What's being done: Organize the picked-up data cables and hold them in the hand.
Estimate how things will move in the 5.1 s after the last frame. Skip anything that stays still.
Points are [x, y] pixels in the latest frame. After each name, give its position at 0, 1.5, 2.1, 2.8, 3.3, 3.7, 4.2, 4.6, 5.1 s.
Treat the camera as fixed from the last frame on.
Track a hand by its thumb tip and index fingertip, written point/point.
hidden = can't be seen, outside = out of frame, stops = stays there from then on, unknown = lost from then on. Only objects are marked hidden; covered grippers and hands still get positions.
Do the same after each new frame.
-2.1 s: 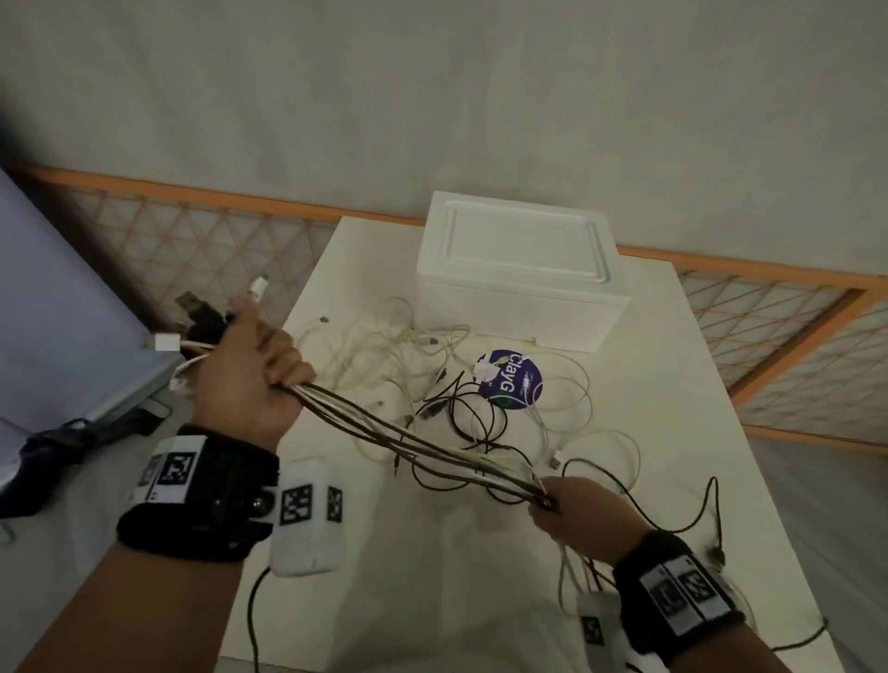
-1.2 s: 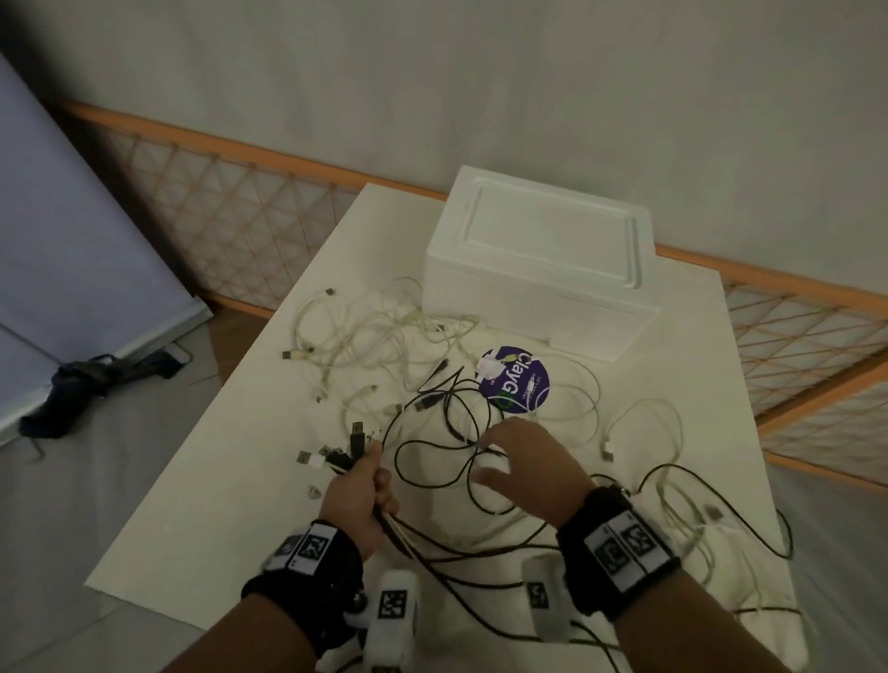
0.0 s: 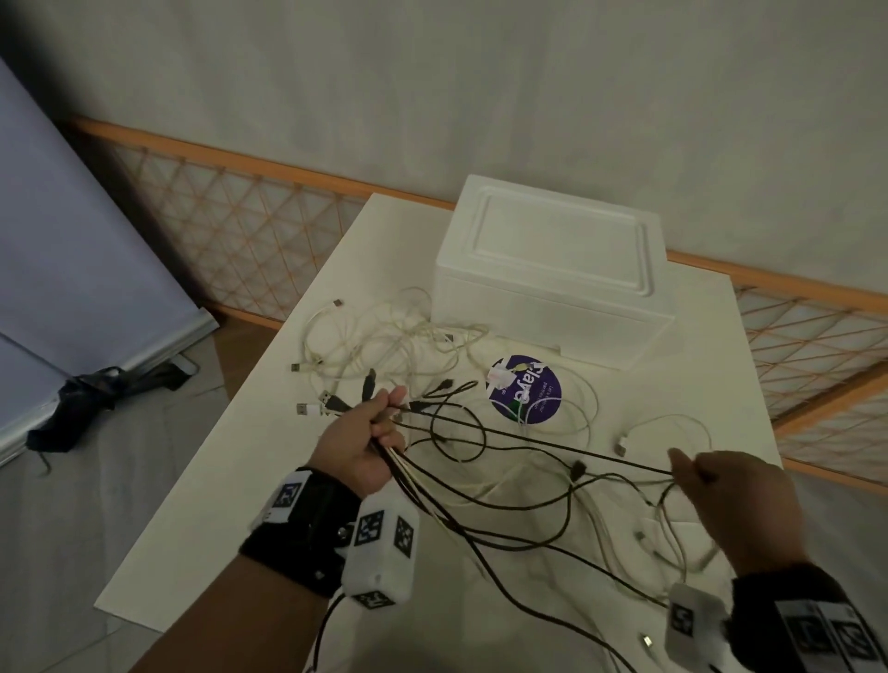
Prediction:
bundle of black and white data cables: [423, 493] [412, 523] [413, 532] [374, 555] [387, 522] [398, 505] [370, 501] [384, 479] [405, 476]
long black data cable: [555, 447] [484, 485] [480, 462] [555, 548] hidden hidden hidden hidden hidden
short black data cable: [458, 427] [458, 427] [458, 427] [458, 427] [458, 427] [458, 427] [437, 410] [453, 409] [468, 371]
left hand: [387, 391]/[402, 394] [361, 406]/[352, 447] [429, 435]/[425, 465] [323, 437]/[339, 458] [326, 413]/[331, 461] [238, 417]/[246, 452] [334, 407]/[326, 431] [358, 385]/[352, 415] [420, 389]/[434, 400]
right hand: [672, 453]/[722, 505] [517, 481]/[529, 482] [485, 460]/[498, 446] [696, 487]/[728, 453] [418, 583]/[417, 542] [574, 553]/[569, 548] [447, 435]/[434, 434] [443, 450]/[459, 437] [469, 405]/[468, 384]

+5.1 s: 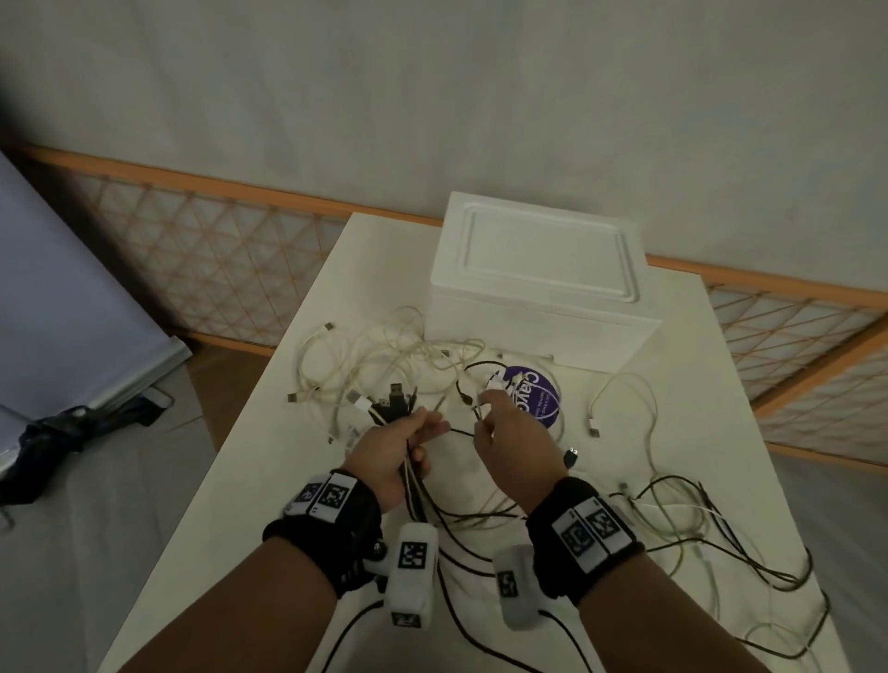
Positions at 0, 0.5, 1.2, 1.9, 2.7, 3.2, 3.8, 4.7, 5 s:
bundle of black and white data cables: [420, 500] [439, 492] [434, 487] [402, 507] [418, 496] [413, 499] [379, 488] [375, 479] [371, 479]
short black data cable: [475, 389] [462, 408] [462, 401] [490, 454] [457, 488] [501, 467] [461, 448] [490, 439] [478, 435]
left hand: [427, 410]/[442, 421] [446, 418]/[452, 422] [447, 394]/[460, 395] [405, 406]/[399, 417] [383, 402]/[382, 411] [361, 381]/[347, 409] [256, 373]/[270, 416] [256, 351]/[262, 399] [241, 368]/[253, 412]
right hand: [478, 423]/[475, 402] [477, 448]/[473, 427] [466, 432]/[458, 435] [512, 365]/[485, 337] [488, 512]/[493, 517] [584, 481]/[601, 495] [706, 446]/[691, 450] [632, 436]/[635, 444] [633, 421]/[640, 427]

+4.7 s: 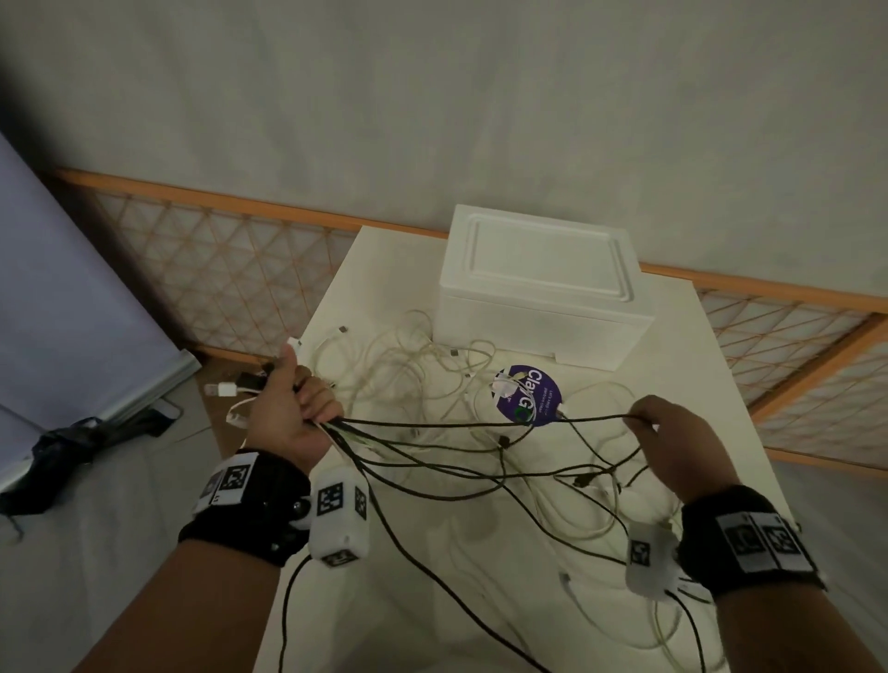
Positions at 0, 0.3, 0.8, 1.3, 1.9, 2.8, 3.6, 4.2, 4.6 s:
bundle of black and white data cables: [395, 458] [391, 460] [414, 476] [416, 473] [438, 513] [458, 492] [457, 473] [452, 476] [415, 508]
short black data cable: [499, 423] [488, 419] [483, 431] hidden hidden hidden hidden hidden hidden
thin white data cable: hidden hidden hidden [473, 434] [473, 434] [479, 464] [465, 451] [509, 475] [512, 457]
left hand: [287, 341]/[294, 383] [272, 358]/[284, 396] [368, 369]/[352, 398] [239, 372]/[245, 416] [395, 442]/[384, 459] [437, 409]/[454, 409] [434, 388]/[437, 388] [416, 382]/[419, 388] [376, 409]/[360, 422]
right hand: [630, 420]/[633, 427] [630, 401]/[637, 408] [521, 466]/[521, 394] [561, 504]/[563, 501] [535, 427]/[523, 400] [524, 485]/[528, 490] [482, 460]/[480, 460] [562, 497]/[560, 511] [610, 465]/[607, 464]

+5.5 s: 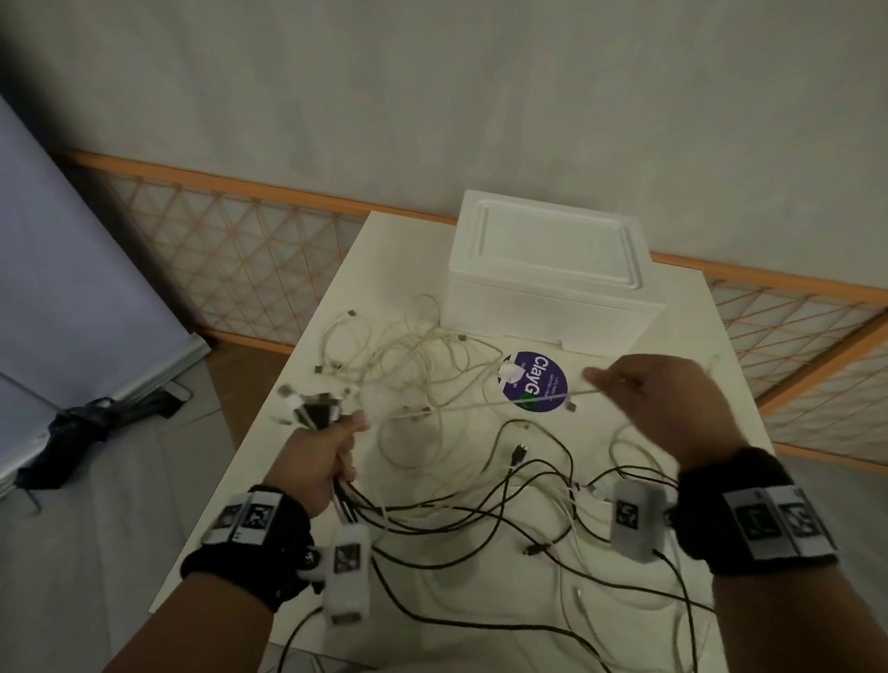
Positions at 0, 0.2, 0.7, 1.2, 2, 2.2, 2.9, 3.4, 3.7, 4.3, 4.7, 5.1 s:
bundle of black and white data cables: [395, 520] [387, 525] [366, 508] [425, 463] [351, 503] [348, 501] [367, 475] [359, 442] [361, 442] [374, 453] [370, 441] [356, 414]
thin white data cable: [493, 402] [600, 405] [693, 479] hidden hidden hidden hidden hidden hidden hidden hidden hidden
white data cable: [409, 437] [409, 437] [409, 437] [409, 437] [409, 437] [399, 431] [402, 397] [409, 383] [407, 400] [414, 428] [399, 400] [400, 422]
left hand: [357, 414]/[364, 429] [324, 418]/[334, 434] [241, 422]/[242, 456] [383, 375]/[398, 414] [317, 434]/[318, 440] [327, 418]/[311, 436] [358, 389]/[375, 405] [310, 351]/[317, 367] [325, 352]/[308, 367] [394, 389]/[391, 390] [377, 363]/[360, 364] [353, 338]/[330, 338]
right hand: [592, 370]/[614, 399] [661, 370]/[690, 409] [804, 436]/[829, 494] [425, 508]/[415, 434] [401, 445]/[394, 434] [406, 455]/[401, 441] [407, 426]/[413, 423] [475, 375]/[469, 377] [464, 372]/[454, 371] [393, 388]/[386, 391] [396, 398]/[402, 367] [461, 372]/[459, 380]

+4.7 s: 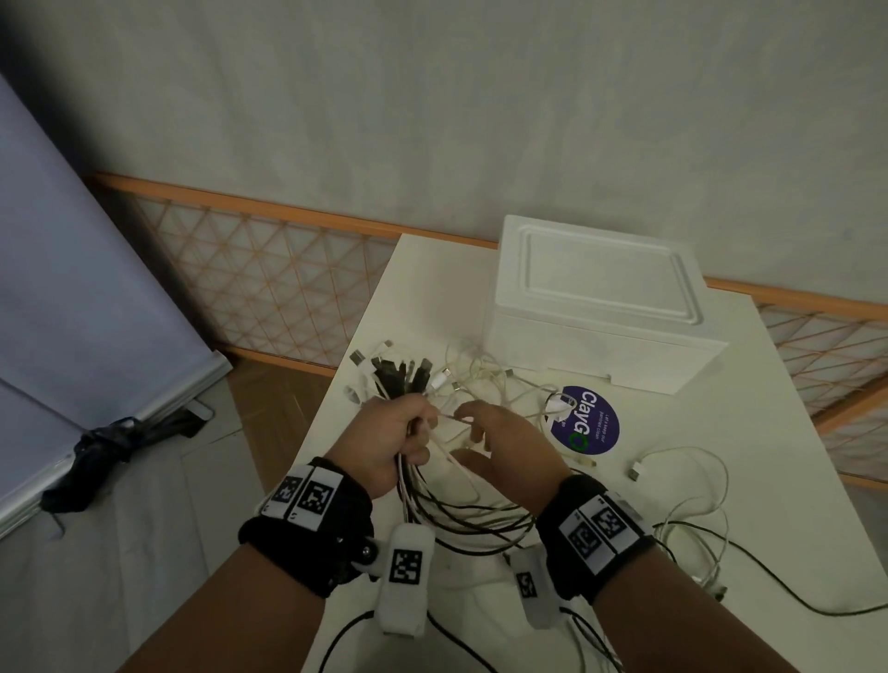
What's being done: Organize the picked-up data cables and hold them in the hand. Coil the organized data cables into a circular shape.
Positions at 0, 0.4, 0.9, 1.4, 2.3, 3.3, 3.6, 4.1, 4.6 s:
bundle of black and white data cables: [430, 506] [427, 490] [454, 493] [476, 475] [478, 473] [457, 498] [468, 481] [474, 494] [597, 547]
white data cable: [451, 451] [454, 477] [509, 419] [522, 417] [575, 335] [551, 478] hidden hidden hidden
left hand: [433, 416]/[418, 421] [423, 405]/[394, 399] [476, 400]/[451, 402] [507, 385]/[496, 386] [509, 370]/[509, 371] [430, 376]/[432, 422] [459, 370]/[458, 441] [297, 330]/[324, 388] [451, 472]/[461, 519]
right hand: [450, 450]/[454, 414] [513, 417]/[510, 424] [518, 368]/[510, 360] [507, 378]/[502, 379] [504, 384]/[498, 378] [607, 478]/[627, 393] [452, 522]/[460, 457] [615, 594]/[620, 599] [762, 511]/[761, 502]

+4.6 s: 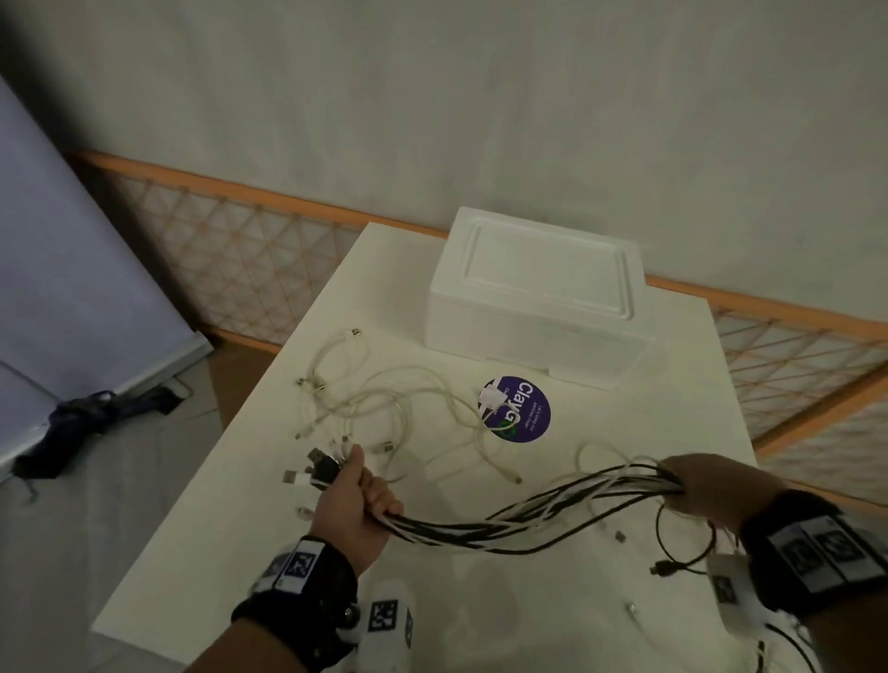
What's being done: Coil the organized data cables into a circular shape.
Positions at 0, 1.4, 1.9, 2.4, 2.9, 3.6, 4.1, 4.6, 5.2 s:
bundle of black and white data cables: [493, 525] [465, 501] [404, 482] [419, 490] [426, 466] [431, 490] [430, 485] [406, 497] [409, 493]
white data cable: [423, 402] [421, 388] [437, 425] [427, 416] [431, 399] [509, 316] [569, 280] [651, 406] [421, 419]
left hand: [361, 446]/[360, 489] [472, 410]/[463, 432] [341, 386]/[339, 424] [417, 401]/[423, 394] [418, 367]/[431, 366] [431, 386]/[433, 401] [451, 403]/[444, 391] [385, 391]/[377, 411] [370, 377]/[361, 430]
right hand: [661, 500]/[661, 492] [467, 414]/[475, 373] [503, 423]/[503, 430] [435, 378]/[430, 380] [445, 418]/[448, 411] [512, 332]/[537, 299] [464, 363]/[448, 376] [723, 348]/[701, 339] [469, 395]/[467, 388]

